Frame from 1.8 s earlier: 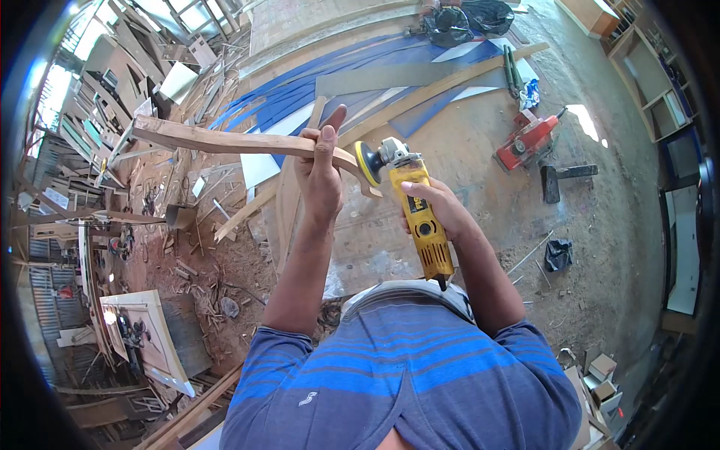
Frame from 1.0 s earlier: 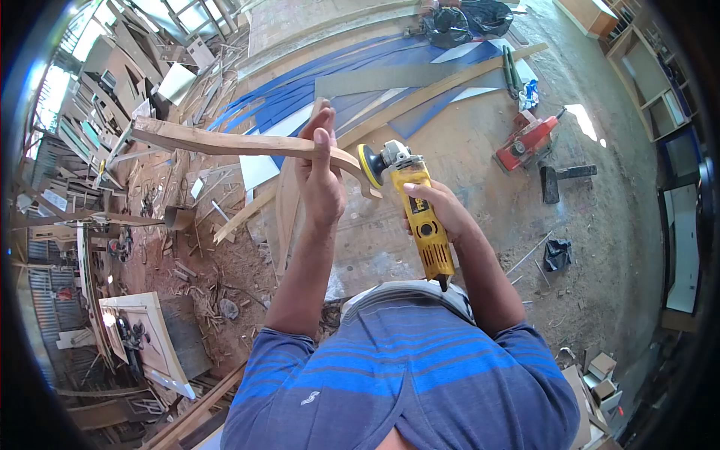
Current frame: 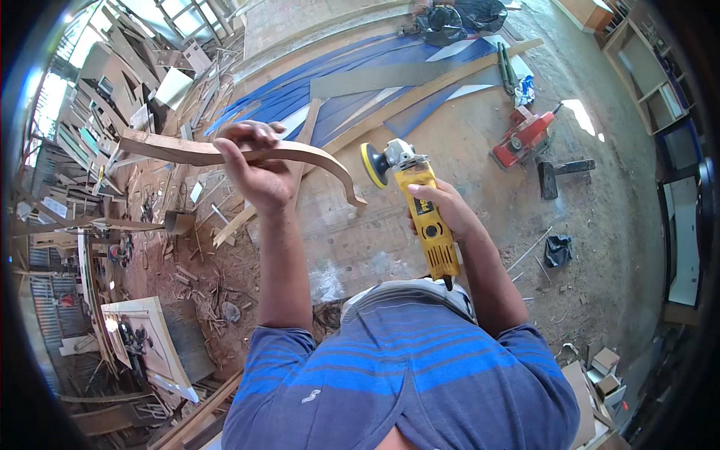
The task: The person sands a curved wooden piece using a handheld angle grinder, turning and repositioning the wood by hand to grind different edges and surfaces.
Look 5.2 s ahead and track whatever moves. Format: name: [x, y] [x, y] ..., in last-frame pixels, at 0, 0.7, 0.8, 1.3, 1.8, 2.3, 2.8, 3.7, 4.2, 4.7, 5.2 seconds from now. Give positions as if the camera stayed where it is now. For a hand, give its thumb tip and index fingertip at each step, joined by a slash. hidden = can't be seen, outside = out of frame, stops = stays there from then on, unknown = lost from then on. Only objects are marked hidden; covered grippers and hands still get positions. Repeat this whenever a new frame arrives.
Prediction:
curved wooden piece: [257, 151] [254, 152] [257, 151] [264, 151] [260, 157] [254, 161] [250, 164] [253, 166] [251, 161] [249, 158] [241, 155]
yellow angle grinder: [424, 208] [406, 206] [405, 205] [410, 207] [411, 209] [402, 219] [402, 215] [404, 216] [400, 216] stops
left hand: [205, 151]/[242, 130] [160, 154]/[210, 137] [162, 152]/[216, 135] [168, 152]/[226, 134] [160, 161]/[218, 141] [151, 174]/[201, 150] [149, 178]/[196, 154] [150, 175]/[198, 152] [149, 173]/[196, 147] [148, 170]/[192, 144] [146, 162]/[195, 141]
right hand: [412, 188]/[411, 193] [393, 185]/[389, 192] [390, 183]/[385, 185] [396, 186]/[389, 185] [397, 188]/[395, 196] [393, 197]/[387, 210] [392, 191]/[387, 206] [393, 193]/[389, 207] [390, 194]/[384, 207] stops

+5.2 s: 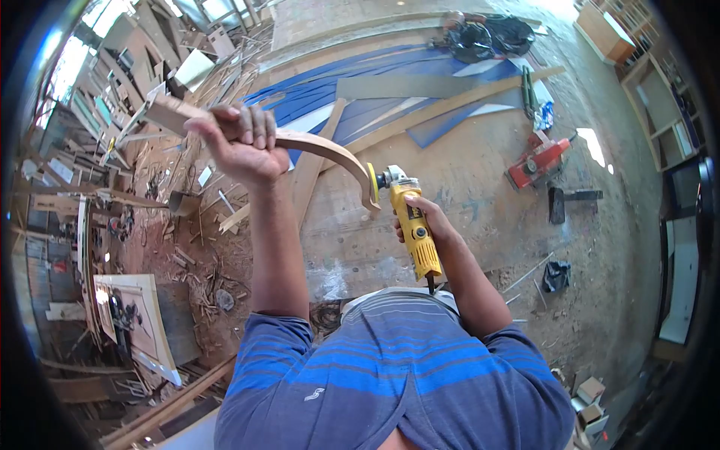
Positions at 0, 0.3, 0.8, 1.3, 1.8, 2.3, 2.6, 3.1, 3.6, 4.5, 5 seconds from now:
curved wooden piece: [281, 138] [277, 134] [279, 141] [288, 140] [286, 136] [290, 135] [273, 144] [331, 160] [369, 202] [357, 204] [307, 189]
yellow angle grinder: [414, 220] [413, 219] [415, 221] [419, 219] [413, 223] [429, 207] [451, 212] [471, 216] [470, 219] [469, 224] [471, 234]
left hand: [179, 130]/[235, 117] [186, 122]/[241, 109] [189, 122]/[248, 109] [196, 119]/[256, 107] [192, 117]/[251, 107] [195, 116]/[253, 107] [217, 127]/[246, 117] [341, 147]/[341, 157] [373, 187]/[383, 199] [377, 272]/[384, 237] [338, 224]/[328, 211]
right hand: [409, 196]/[398, 211] [410, 197]/[395, 210] [415, 197]/[399, 209] [418, 195]/[402, 207] [412, 200]/[397, 213] [433, 183]/[411, 195] [455, 189]/[437, 199] [477, 193]/[460, 204] [478, 195]/[462, 206] [475, 201]/[460, 211] [478, 212]/[461, 218]

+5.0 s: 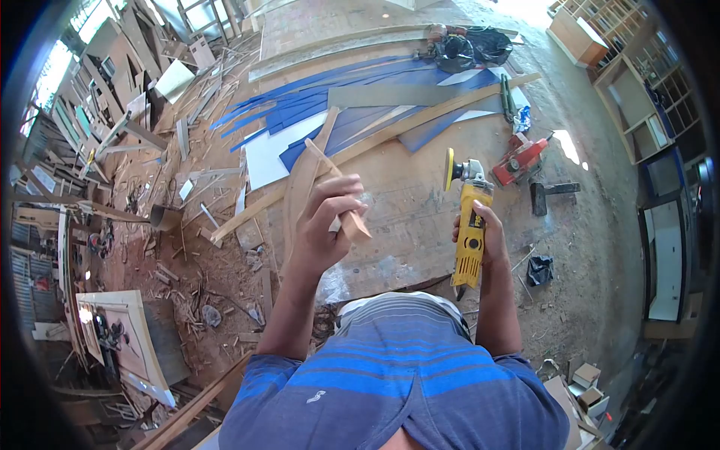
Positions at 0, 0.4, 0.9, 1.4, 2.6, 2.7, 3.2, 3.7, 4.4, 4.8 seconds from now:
curved wooden piece: [339, 180] [293, 188] [425, 194] [471, 243] [440, 259] [443, 261] [442, 254] [444, 258] [438, 258] [437, 258]
yellow angle grinder: [472, 223] [473, 236] [530, 209] [541, 237] [509, 262] [509, 260] [509, 258] [506, 261] [510, 268] [508, 267]
left hand: [367, 213]/[361, 199] [240, 160]/[231, 128] [367, 140]/[356, 111] [439, 216]/[405, 179] [388, 224]/[367, 191] [392, 227]/[371, 189] [389, 222]/[373, 187] [387, 230]/[375, 195] [384, 225]/[361, 192] [384, 228]/[361, 197]
right hand: [477, 202]/[461, 210] [479, 215]/[463, 221] [534, 185]/[513, 181] [556, 225]/[510, 215] [506, 252]/[483, 234] [505, 250]/[482, 232] [508, 251]/[482, 230] [503, 254]/[479, 237] [506, 261]/[482, 236] [506, 265]/[483, 241]

